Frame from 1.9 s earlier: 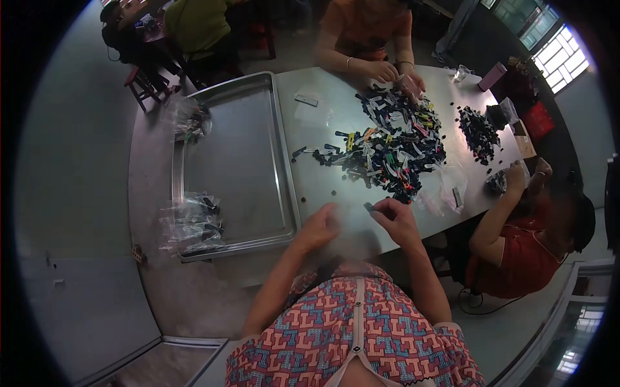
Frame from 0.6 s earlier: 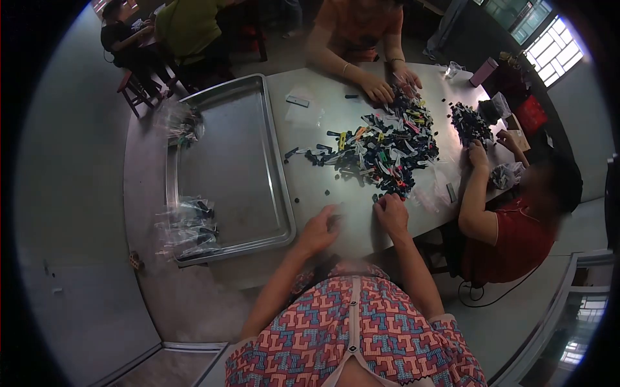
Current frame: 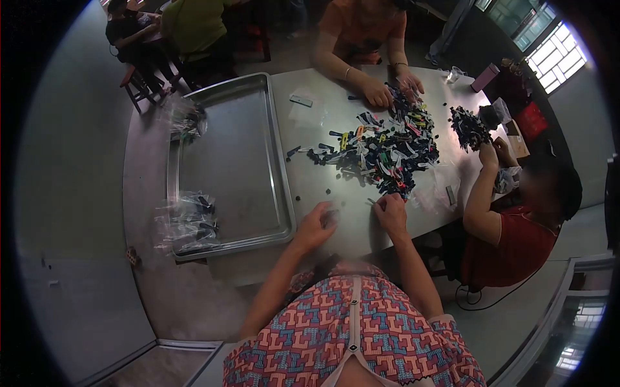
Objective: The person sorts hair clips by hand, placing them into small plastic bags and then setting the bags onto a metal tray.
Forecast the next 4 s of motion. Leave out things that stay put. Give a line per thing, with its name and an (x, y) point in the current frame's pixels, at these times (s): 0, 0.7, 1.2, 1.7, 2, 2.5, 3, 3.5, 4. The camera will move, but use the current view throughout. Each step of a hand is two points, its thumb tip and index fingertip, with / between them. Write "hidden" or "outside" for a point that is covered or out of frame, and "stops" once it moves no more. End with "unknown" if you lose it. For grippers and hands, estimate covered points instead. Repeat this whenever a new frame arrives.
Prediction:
small clear plastic bag: (330, 218) (329, 222) (321, 229) (311, 228) (310, 228) (325, 220) (324, 221) (317, 228) (208, 207)
small black clip piece: (380, 201) (365, 201) hidden hidden hidden hidden hidden hidden hidden
left hand: (333, 227)/(332, 206) (332, 229)/(326, 208) (322, 239)/(320, 216) (316, 236)/(313, 215) (316, 234)/(314, 214) (324, 231)/(321, 209) (327, 232)/(321, 210) (311, 226)/(311, 223) (209, 203)/(201, 201)
right hand: (378, 205)/(382, 204) (354, 201)/(355, 195) (329, 195)/(330, 189) (299, 200)/(298, 193) (299, 203)/(298, 196) (331, 218)/(329, 211) (334, 220)/(330, 203) (329, 219)/(329, 214) (353, 216)/(353, 214)

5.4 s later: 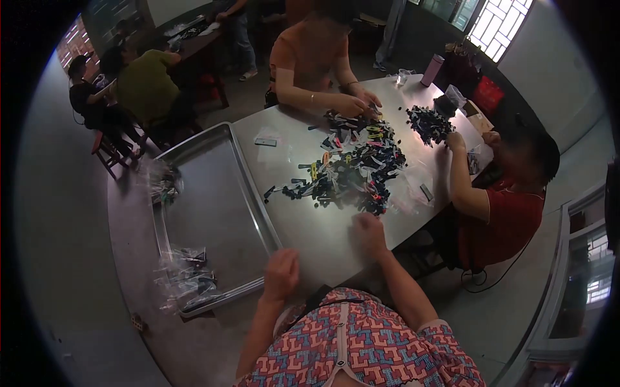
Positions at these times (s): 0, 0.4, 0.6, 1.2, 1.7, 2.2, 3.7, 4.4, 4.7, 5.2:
small clear plastic bag: hidden (406, 188) (405, 188) (376, 198) (349, 230) (348, 244) (346, 240) (350, 246) (356, 247) (356, 248)
left hand: (295, 261)/(296, 254) (320, 265)/(320, 261) (318, 265)/(319, 261) (333, 235)/(338, 235) (331, 234)/(336, 231) (333, 235)/(337, 229) (339, 238)/(336, 236) (349, 267)/(348, 229) (359, 269)/(365, 241) (354, 253)/(352, 230)
right hand: (355, 221)/(355, 218) (414, 182)/(415, 179) (414, 184)/(415, 182) (383, 213)/(379, 208) (364, 228)/(357, 212) (356, 234)/(354, 236) (348, 230)/(348, 224) (353, 237)/(352, 233) (356, 244)/(351, 237) (359, 253)/(355, 242)

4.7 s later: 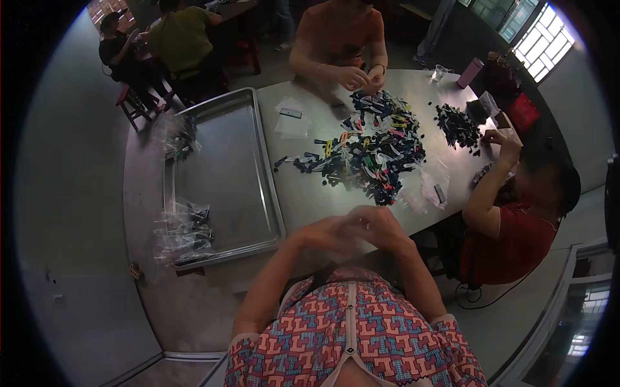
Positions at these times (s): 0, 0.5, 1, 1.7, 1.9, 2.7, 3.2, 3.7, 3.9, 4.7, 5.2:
small clear plastic bag: (352, 232) (352, 234) (345, 235) (344, 233) (342, 232) (323, 230) (322, 230) (324, 229) (325, 230) (321, 232) (339, 230)
dark hair clip: hidden hidden hidden hidden hidden hidden (361, 188) (356, 191) (355, 191) (354, 203) (349, 224)
left hand: (350, 255)/(363, 229) (349, 238)/(353, 214) (340, 255)/(348, 219) (343, 248)/(353, 221) (344, 247)/(352, 221) (328, 241)/(330, 219) (329, 241)/(330, 220) (331, 238)/(333, 219) (332, 241)/(334, 218) (328, 243)/(326, 232) (343, 242)/(346, 220)
right hand: (352, 229)/(349, 220) (352, 239)/(350, 227) (347, 245)/(345, 237) (340, 244)/(337, 242) (342, 244)/(337, 240) (360, 184)/(362, 181) (359, 187)/(359, 182) (351, 203)/(350, 200) (349, 202)/(349, 200) (352, 207)/(353, 204) (342, 226)/(343, 218)

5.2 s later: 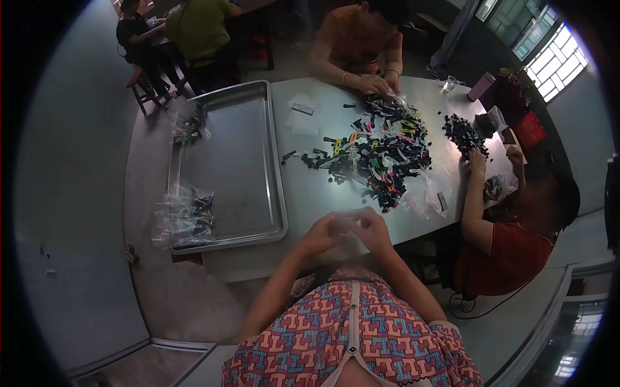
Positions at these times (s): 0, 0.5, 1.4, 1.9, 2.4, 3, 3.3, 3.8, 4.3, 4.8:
small clear plastic bag: (342, 226) (330, 226) (330, 225) (326, 227) (343, 227) (331, 223) (330, 226) (342, 227) (330, 229) (341, 226)
dark hair clip: hidden (366, 192) (364, 188) (362, 193) (358, 219) hidden hidden hidden hidden hidden
small black clip piece: hidden hidden hidden hidden hidden (370, 208) (372, 208) (356, 219) hidden hidden
small black clip piece: hidden hidden hidden hidden hidden (361, 202) (361, 202) (361, 202) (361, 202) (350, 217)
left hand: (345, 238)/(350, 217) (336, 239)/(340, 218) (339, 237)/(341, 216) (334, 239)/(332, 228) (341, 237)/(344, 219) (337, 233)/(338, 211) (337, 235)/(338, 215) stops
right hand: (346, 223)/(347, 215) (371, 192)/(371, 189) (361, 193)/(364, 192) (362, 193)/(365, 191) (350, 220)/(351, 215) (372, 214)/(374, 205) (371, 213)/(373, 206) (349, 222)/(348, 211) (362, 212)/(367, 209) (345, 220)/(345, 212)

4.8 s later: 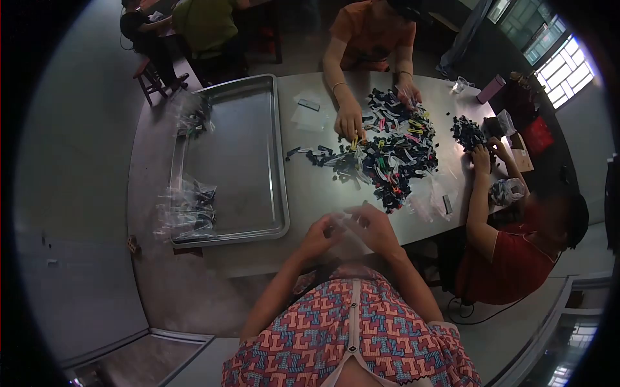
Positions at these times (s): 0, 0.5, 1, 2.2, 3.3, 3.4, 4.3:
small clear plastic bag: (343, 226) (336, 227) (323, 224) (215, 208) (194, 204) (194, 201) (200, 218)
left hand: (342, 237)/(342, 216) (337, 236)/(335, 213) (327, 226)/(325, 220) (219, 207)/(218, 206) (208, 207)/(201, 197) (212, 206)/(203, 195) (314, 237)/(317, 228)
right hand: (348, 221)/(348, 213) (347, 228)/(347, 222) (340, 220)/(340, 212) (363, 218)/(362, 215) (363, 218)/(362, 216) (364, 218)/(363, 217) (436, 191)/(437, 187)

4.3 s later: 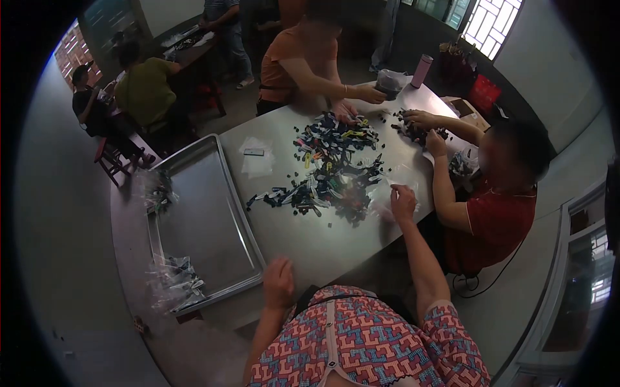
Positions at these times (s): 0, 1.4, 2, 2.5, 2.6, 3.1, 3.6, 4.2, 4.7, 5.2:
small clear plastic bag: (397, 191) (313, 252) (295, 272) (293, 270) (293, 270) (290, 276) (304, 268) (323, 265) (314, 273) (323, 268)
left hand: (291, 272)/(290, 263) (298, 248)/(305, 247) (276, 264)/(255, 238) (287, 280)/(287, 256) (288, 284)/(291, 268) (293, 281)/(301, 278) (306, 279)/(314, 274) (315, 273)/(319, 260) (313, 289)/(324, 269) (325, 287)/(331, 256)
right hand: (393, 190)/(393, 186) (325, 246)/(322, 239) (302, 262)/(303, 262) (295, 272)/(298, 269) (294, 274)/(296, 270) (287, 267)/(287, 251) (306, 267)/(304, 259) (318, 268)/(319, 263) (313, 281)/(308, 273) (326, 281)/(317, 277)

